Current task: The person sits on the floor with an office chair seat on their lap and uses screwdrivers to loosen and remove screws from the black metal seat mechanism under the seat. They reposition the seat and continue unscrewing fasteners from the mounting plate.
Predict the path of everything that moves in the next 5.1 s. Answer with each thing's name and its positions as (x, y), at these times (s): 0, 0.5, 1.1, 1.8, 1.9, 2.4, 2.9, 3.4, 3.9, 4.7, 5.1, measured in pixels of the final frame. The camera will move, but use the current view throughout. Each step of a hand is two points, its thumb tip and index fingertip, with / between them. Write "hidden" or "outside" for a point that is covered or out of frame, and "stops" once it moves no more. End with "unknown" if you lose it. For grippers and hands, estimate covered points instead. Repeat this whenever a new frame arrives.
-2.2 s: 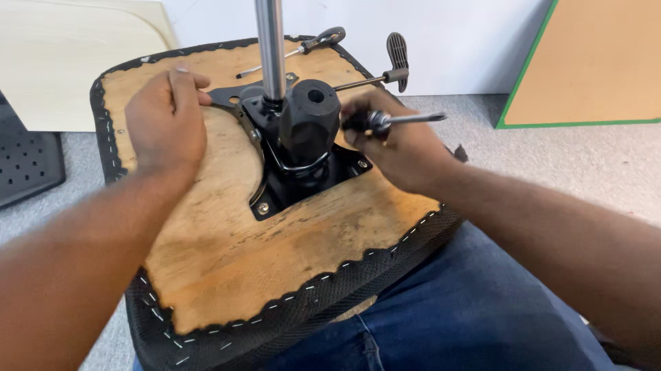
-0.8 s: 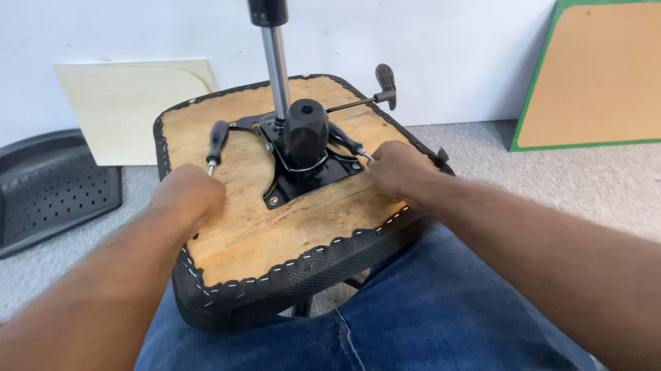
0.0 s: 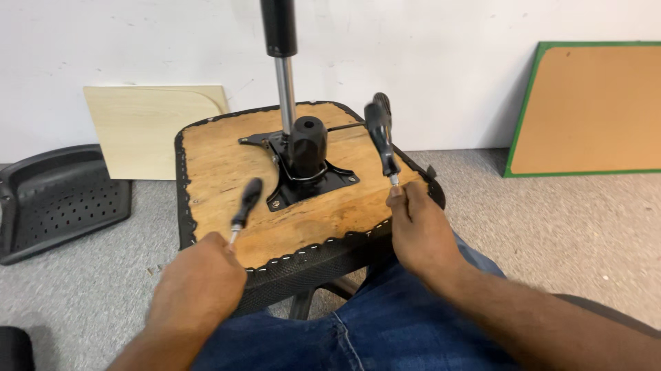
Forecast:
black-handled screwdriver: (237, 227) (233, 214) (240, 268) (235, 343) (249, 325) (303, 173) (284, 190) (282, 195) (340, 219) (307, 188) (307, 188)
black-handled screwdriver: (393, 175) (360, 162) (355, 163) (340, 242) (340, 251) (379, 167) (399, 167) (386, 153) (408, 142) (361, 193) (359, 193)
office chair seat with metal mechanism: (294, 188) (294, 188) (294, 188) (294, 188) (294, 188) (294, 188) (329, 157) (295, 172) (304, 177) (309, 184) (304, 185)
left hand: (228, 236)/(222, 244) (219, 237)/(215, 239) (229, 270)/(224, 271) (233, 316)/(235, 324) (246, 298)/(256, 310) (324, 162)/(302, 185) (282, 192)/(271, 173) (276, 196)/(273, 181) (331, 223)/(323, 207) (314, 177)/(307, 161) (323, 170)/(314, 150)
right hand: (394, 185)/(392, 202) (368, 171)/(365, 193) (364, 179)/(369, 202) (354, 264)/(348, 278) (349, 270)/(337, 282) (376, 155)/(363, 180) (384, 149)/(381, 172) (393, 127)/(381, 160) (387, 146)/(391, 138) (362, 203)/(365, 188) (362, 207)/(364, 194)

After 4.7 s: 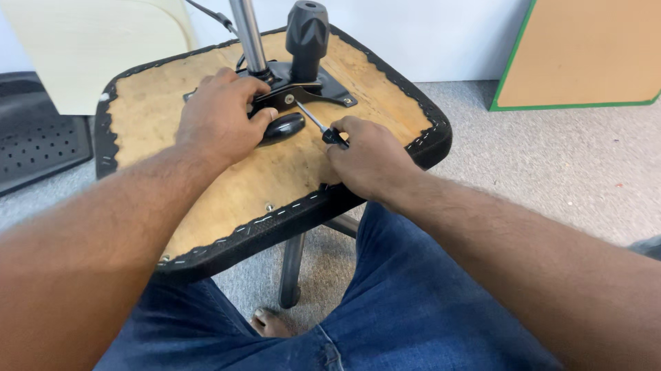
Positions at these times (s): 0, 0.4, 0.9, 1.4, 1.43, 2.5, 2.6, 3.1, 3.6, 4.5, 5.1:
left hand: (274, 115)/(264, 94) (286, 106)/(274, 79) (283, 103)/(236, 44) (282, 109)/(245, 69) (282, 109)/(245, 71) stops
right hand: (331, 148)/(337, 128) (331, 153)/(335, 136) (330, 147)/(332, 133) (331, 150)/(335, 139) (331, 150)/(336, 138) (316, 136)/(337, 158) (314, 144)/(338, 155) (313, 148)/(328, 154) (309, 140)/(332, 151) (320, 141)/(346, 138) (321, 143)/(340, 151)

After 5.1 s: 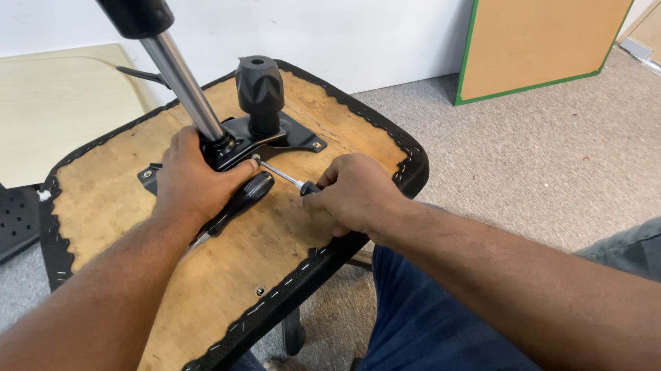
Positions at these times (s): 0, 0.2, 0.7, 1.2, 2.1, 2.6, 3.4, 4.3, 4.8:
black-handled screwdriver: (307, 189) (306, 188) (310, 184) (310, 178) (315, 175) (312, 187) (317, 187) (323, 182) (321, 190)
office chair seat with metal mechanism: (239, 192) (237, 191) (241, 187) (237, 182) (239, 178) (237, 186) (239, 193) stops
right hand: (301, 203)/(321, 205) (303, 186)/(324, 208) (308, 183)/(329, 208) (308, 181)/(325, 194) (316, 195)/(337, 174) (309, 200)/(331, 180) (314, 194)/(336, 204) (323, 189)/(344, 193) (325, 200)/(351, 201)

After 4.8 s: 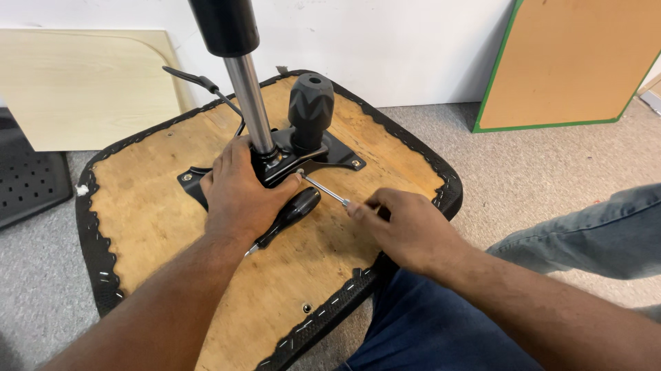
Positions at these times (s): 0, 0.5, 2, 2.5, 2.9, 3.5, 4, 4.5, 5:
black-handled screwdriver: (353, 208) (349, 213) (362, 206) (358, 213) (365, 198) (367, 195) (369, 193) (367, 198) (360, 206)
right hand: (357, 219)/(381, 222) (342, 225)/(370, 232) (355, 205)/(374, 234) (352, 229)/(374, 225) (367, 202)/(378, 205) (366, 214)/(381, 209) (371, 200)/(378, 204) (366, 212)/(384, 206) (357, 227)/(381, 219)

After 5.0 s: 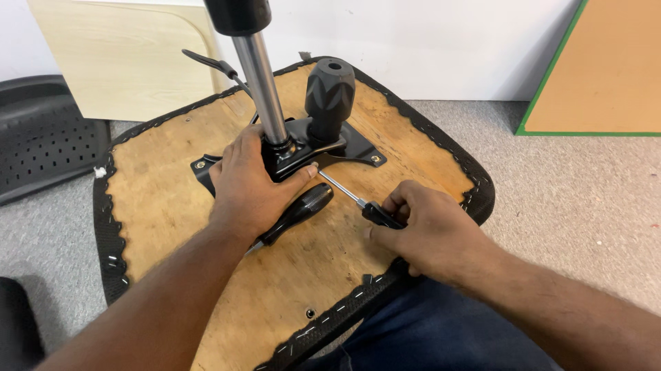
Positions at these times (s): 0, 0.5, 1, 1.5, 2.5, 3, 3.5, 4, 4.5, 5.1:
right hand: (363, 231)/(390, 224) (363, 223)/(389, 223) (367, 214)/(389, 227) (364, 209)/(384, 225) (359, 210)/(380, 229) (362, 205)/(376, 223) (358, 214)/(386, 222) (370, 197)/(377, 231) (368, 202)/(379, 229) (368, 203)/(380, 228)

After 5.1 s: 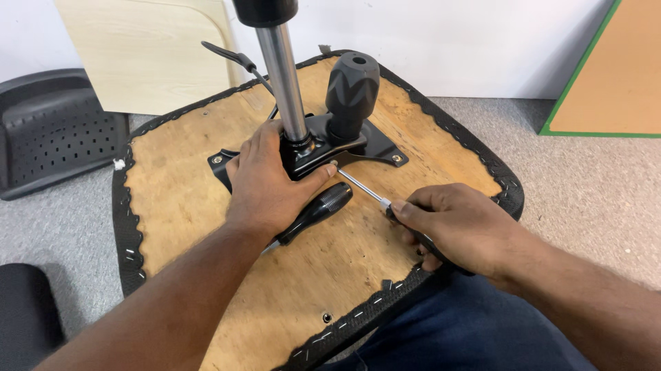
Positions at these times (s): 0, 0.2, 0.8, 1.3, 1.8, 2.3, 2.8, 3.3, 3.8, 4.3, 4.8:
office chair seat with metal mechanism: (308, 188) (307, 189) (308, 189) (309, 187) (306, 189) (292, 223) (292, 223) (292, 223) (312, 196) (309, 192) (308, 189)
left hand: (333, 172)/(289, 127) (333, 171)/(288, 128) (332, 173)/(287, 126) (333, 173)/(289, 127) (330, 173)/(287, 128) (141, 129)/(221, 42) unknown
right hand: (387, 207)/(398, 232) (381, 222)/(408, 223) (388, 229)/(408, 225) (385, 220)/(409, 231) (381, 205)/(402, 240) (382, 208)/(403, 241) (378, 212)/(392, 240) (390, 238)/(407, 227) (385, 234)/(408, 228) (389, 226)/(409, 223) (385, 213)/(401, 229)

